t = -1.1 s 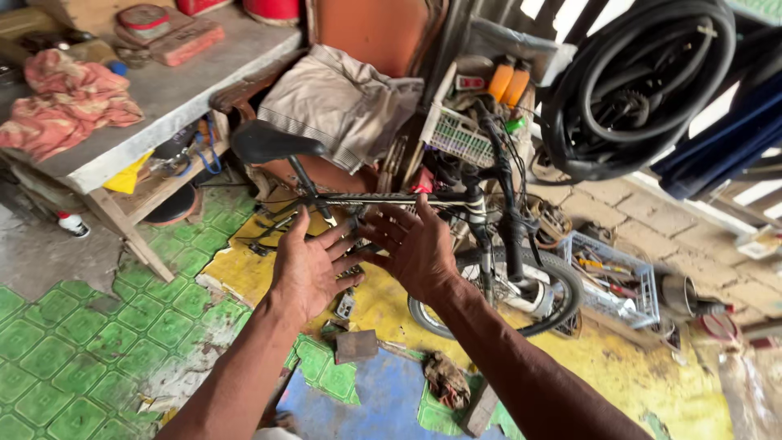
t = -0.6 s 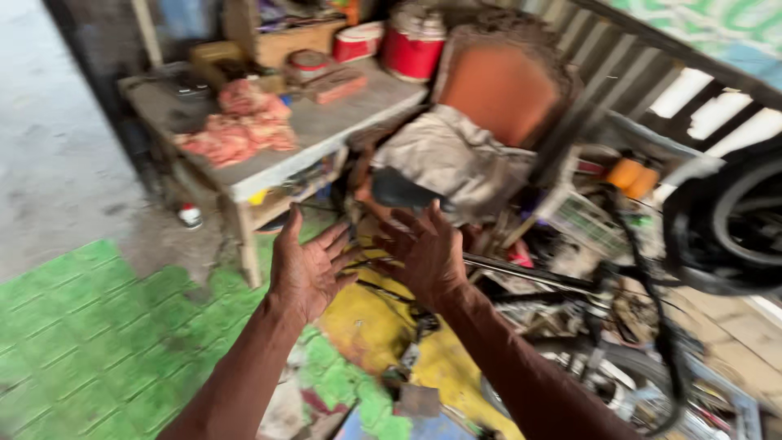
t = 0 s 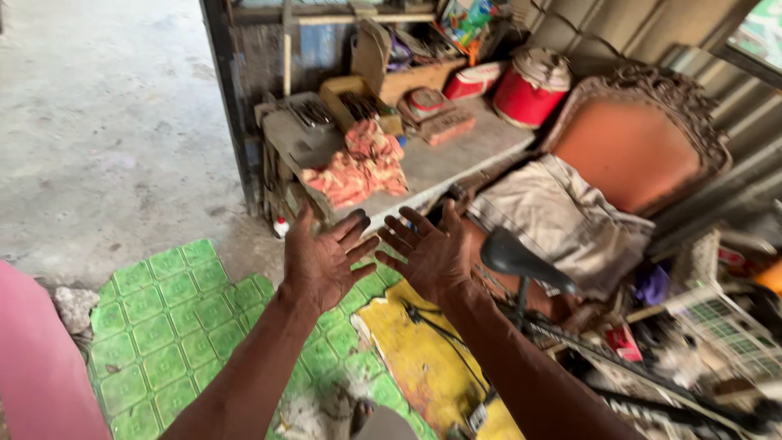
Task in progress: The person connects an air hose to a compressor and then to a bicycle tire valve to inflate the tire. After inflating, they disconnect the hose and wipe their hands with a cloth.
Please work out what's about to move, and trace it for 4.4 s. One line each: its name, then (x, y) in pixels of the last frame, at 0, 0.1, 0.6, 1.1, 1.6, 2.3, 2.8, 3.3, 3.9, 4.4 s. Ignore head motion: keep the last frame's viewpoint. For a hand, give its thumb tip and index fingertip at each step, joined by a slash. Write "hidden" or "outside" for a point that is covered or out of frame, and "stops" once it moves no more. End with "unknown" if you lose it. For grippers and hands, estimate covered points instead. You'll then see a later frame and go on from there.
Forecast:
red-orange patterned cloth: (358, 167) (358, 167) (358, 167) (364, 183) (379, 136) (413, 154) (411, 168) (382, 169) (356, 172) (356, 172)
left hand: (303, 201)/(363, 215) (297, 190)/(354, 205) (315, 142)/(348, 163) (331, 141)/(341, 170) (353, 136)/(359, 134) (405, 123)/(413, 144) (414, 117)/(433, 145) (391, 144)/(387, 145) (379, 142)/(370, 131) (399, 149)/(397, 143)
right hand: (453, 202)/(399, 208) (442, 191)/(394, 199) (391, 165)/(392, 174) (369, 184)/(375, 188) (361, 132)/(359, 133) (437, 144)/(422, 146) (430, 158)/(430, 163) (415, 149)/(402, 160) (399, 129)/(397, 148) (414, 158)/(407, 165)

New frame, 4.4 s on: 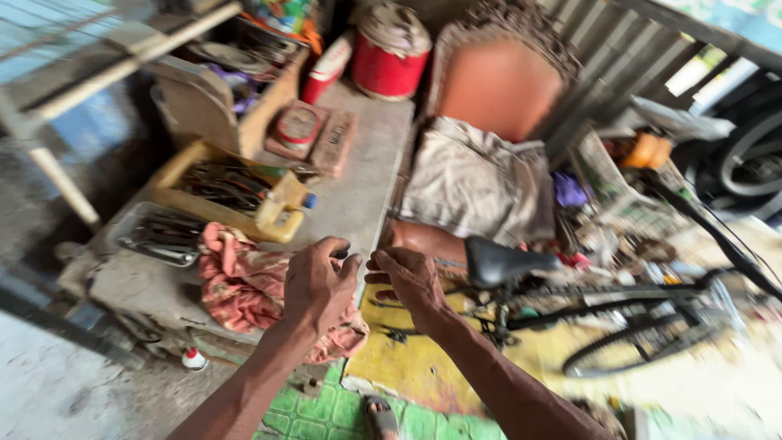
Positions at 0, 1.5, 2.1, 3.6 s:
left hand: (359, 258)/(345, 245) outside outside outside
right hand: (380, 253)/(369, 261) outside outside outside

